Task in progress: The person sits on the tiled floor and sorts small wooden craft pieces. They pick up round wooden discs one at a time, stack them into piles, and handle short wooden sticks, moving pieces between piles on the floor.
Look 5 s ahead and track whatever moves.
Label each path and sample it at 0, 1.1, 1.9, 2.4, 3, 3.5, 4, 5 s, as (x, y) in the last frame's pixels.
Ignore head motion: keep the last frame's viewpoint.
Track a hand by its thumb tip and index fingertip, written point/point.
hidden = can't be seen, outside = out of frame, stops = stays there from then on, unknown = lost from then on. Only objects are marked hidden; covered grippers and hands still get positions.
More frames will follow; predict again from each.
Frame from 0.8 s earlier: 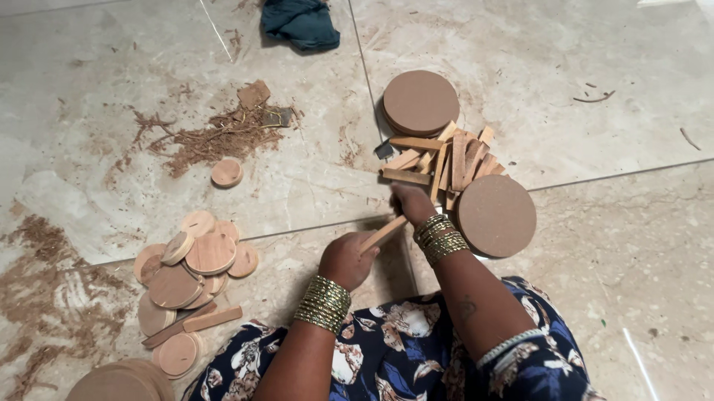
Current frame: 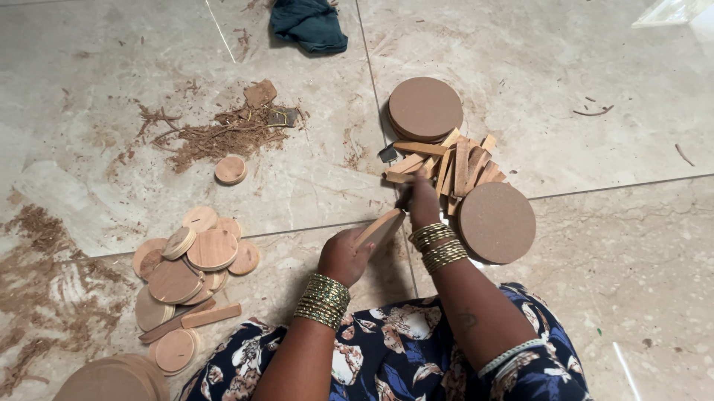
short flat wooden stick: (377, 229) (370, 235) (353, 237) (355, 217) (356, 219) (369, 223) (362, 226) (348, 232)
small dark sandpaper piece: (403, 198) hidden hidden (363, 230) (372, 223) hidden hidden (383, 219)
left hand: (372, 242)/(368, 228) (376, 244)/(373, 229) (361, 242)/(357, 237) (367, 251)/(356, 220) (357, 239)/(350, 217) (367, 245)/(360, 224) (370, 240)/(369, 230) (311, 225)/(300, 221)
right hand: (419, 168)/(398, 189) (391, 182)/(383, 202) (365, 201)/(365, 208) (379, 196)/(370, 207) (388, 195)/(370, 203) (393, 184)/(384, 189) (352, 207)/(357, 218) (393, 198)/(377, 219)

